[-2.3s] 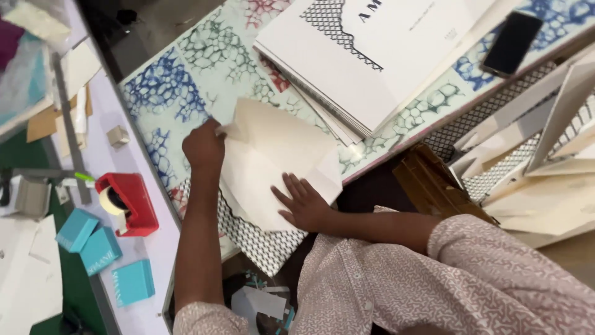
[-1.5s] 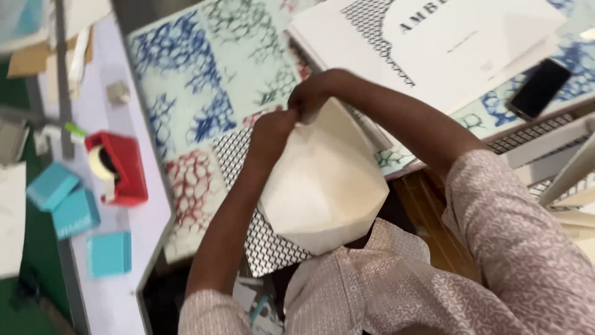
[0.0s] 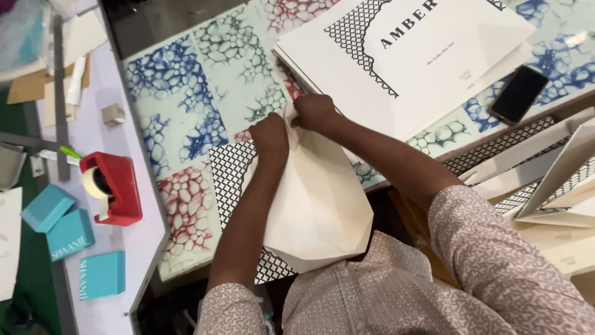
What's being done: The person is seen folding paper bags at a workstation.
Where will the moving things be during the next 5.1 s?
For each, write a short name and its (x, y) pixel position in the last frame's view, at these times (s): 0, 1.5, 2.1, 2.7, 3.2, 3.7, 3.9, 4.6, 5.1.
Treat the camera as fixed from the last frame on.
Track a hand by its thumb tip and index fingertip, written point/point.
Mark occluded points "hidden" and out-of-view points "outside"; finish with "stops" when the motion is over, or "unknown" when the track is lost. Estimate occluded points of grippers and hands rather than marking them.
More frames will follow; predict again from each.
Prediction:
white AMBER paper bag with black lattice print: (293, 195) (300, 204) (298, 202) (298, 197) (294, 184) (293, 201) (300, 201) stops
left hand: (274, 123)/(274, 126) (303, 161)/(285, 133) (303, 160)/(280, 131) (303, 163)/(290, 138) (304, 162)/(281, 129) (302, 158)/(288, 129) (307, 170)/(295, 144) (309, 166)/(289, 142) (300, 180)/(278, 158)
right hand: (294, 128)/(301, 116) (298, 149)/(291, 132) (306, 142)/(298, 125) (301, 145)/(298, 125) (303, 152)/(294, 132) (301, 158)/(294, 135) (304, 150)/(303, 128) (310, 148)/(308, 127) (332, 158)/(333, 133)

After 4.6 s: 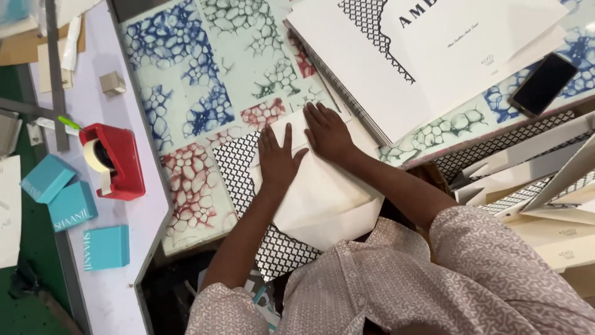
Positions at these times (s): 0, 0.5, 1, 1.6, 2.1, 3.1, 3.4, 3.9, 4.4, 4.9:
white AMBER paper bag with black lattice print: (297, 188) (296, 190) (269, 158) (266, 160) (241, 167) (230, 194) (209, 193) (212, 176) (239, 158) (278, 162)
left hand: (306, 149)/(286, 124) (296, 164)/(274, 140) (214, 136)/(204, 142) (250, 117)/(216, 107) (250, 109)/(220, 101) (254, 116)/(250, 102) (274, 126)/(248, 109) (272, 122)/(249, 110) (264, 123)/(229, 119) (257, 121)/(223, 114)
right hand: (308, 130)/(307, 108) (331, 143)/(333, 116) (303, 197)/(297, 163) (316, 143)/(314, 124) (294, 141)/(298, 116) (292, 178)/(280, 152) (282, 156)/(269, 137) (228, 73)/(233, 85) (300, 186)/(288, 161) (292, 177)/(293, 144)

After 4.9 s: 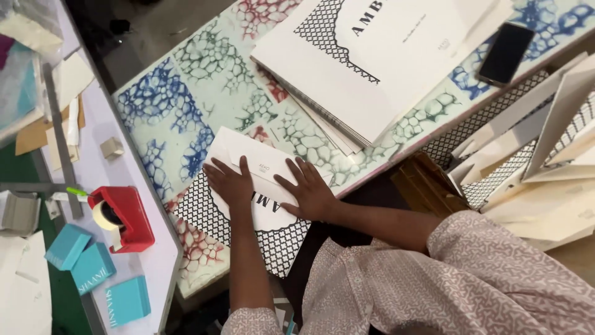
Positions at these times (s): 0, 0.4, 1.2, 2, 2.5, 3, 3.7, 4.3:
white AMBER paper bag with black lattice print: (256, 197) (274, 205) (583, 127) (573, 187) stops
white AMBER paper bag with black lattice print: (381, 47) (381, 47) (381, 47) (327, 170) (305, 197) (313, 165) (292, 154) (263, 165)
left hand: (243, 159)/(211, 160) (320, 216)/(286, 204) (351, 245)/(351, 235) (252, 250)/(256, 241) (235, 224)/(200, 207) (224, 196)/(195, 175) (176, 202)/(182, 210) (236, 307)/(191, 265)
right hand: (282, 207)/(276, 175) (312, 171)/(306, 156) (557, 172)/outside (315, 246)/(311, 230) (366, 172)/(366, 159) (397, 148)/(399, 149) (419, 115)/(427, 102) (278, 198)/(291, 180)

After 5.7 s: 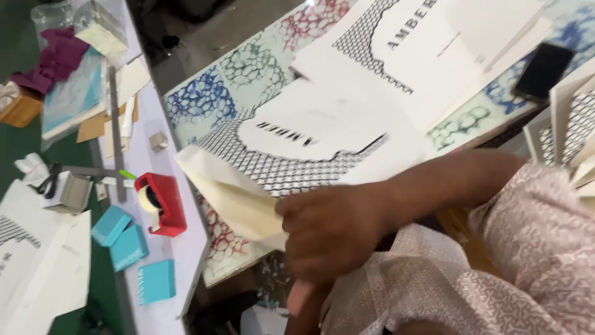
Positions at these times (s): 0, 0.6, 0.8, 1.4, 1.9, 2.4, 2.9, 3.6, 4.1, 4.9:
white AMBER paper bag with black lattice print: (307, 158) (320, 174) (306, 151) (297, 179) (303, 148) (299, 171) (345, 187) (294, 185) (291, 175) (270, 190)
right hand: (304, 302)/(315, 264) (339, 325)/(351, 280) (313, 278)/(326, 247) (322, 285)/(339, 240) (317, 292)/(321, 257) (301, 254)/(275, 256) (428, 199)/(416, 198) (388, 198)/(385, 155) (344, 196)/(330, 167) (376, 204)/(356, 178)

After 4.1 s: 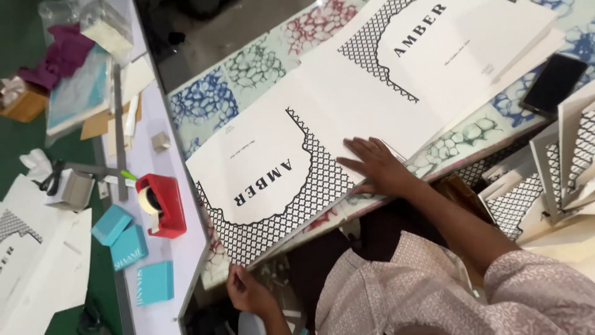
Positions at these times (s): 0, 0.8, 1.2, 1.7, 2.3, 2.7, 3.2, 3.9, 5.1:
white AMBER paper bag with black lattice print: (297, 167) (277, 183) (275, 175) (279, 169) (290, 159) (285, 184) (284, 182) (296, 197) (292, 203)
stack of flat AMBER printed sheets: (437, 58) (437, 58) (437, 58) (437, 58) (437, 58) (437, 58) (437, 58) (437, 58) (420, 108)
left hand: (241, 271)/(232, 269) (243, 273)/(221, 260) (266, 284)/(228, 257) (241, 241)/(223, 239) (245, 237)/(221, 239) (261, 225)/(229, 220) (235, 177)/(201, 176) (238, 181)/(209, 182) (242, 272)/(218, 282)
right hand: (351, 188)/(337, 159) (383, 197)/(363, 171) (364, 210)/(366, 169) (352, 193)/(359, 169) (354, 181)/(355, 161) (311, 143)/(319, 117) (310, 140)/(317, 113) (312, 143)/(324, 115) (374, 176)/(378, 153)

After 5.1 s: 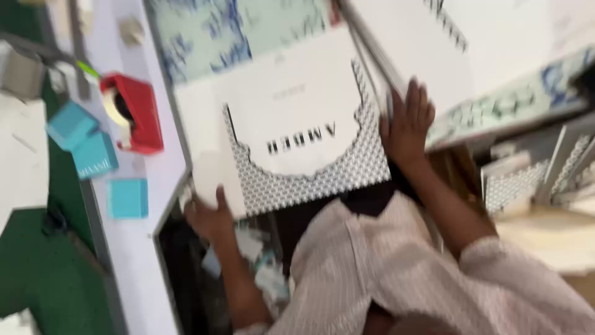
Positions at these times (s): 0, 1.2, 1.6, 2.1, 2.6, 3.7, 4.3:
white AMBER paper bag with black lattice print: (284, 126) (283, 123) (273, 132) (287, 123) (289, 119) (283, 129) (298, 107)
stack of flat AMBER printed sheets: (470, 42) (452, 35) stops
left hand: (220, 188)/(193, 192) (203, 192)/(223, 180) (231, 188)/(225, 182) (248, 102)/(222, 84) (247, 90)/(218, 74) (319, 154)/(294, 129) (245, 186)/(227, 170)
right hand: (384, 115)/(398, 88) (367, 119)/(371, 111) (357, 130)/(361, 121) (317, 146)/(318, 112) (290, 66)/(297, 31) (330, 148)/(341, 117) (398, 126)/(404, 108)

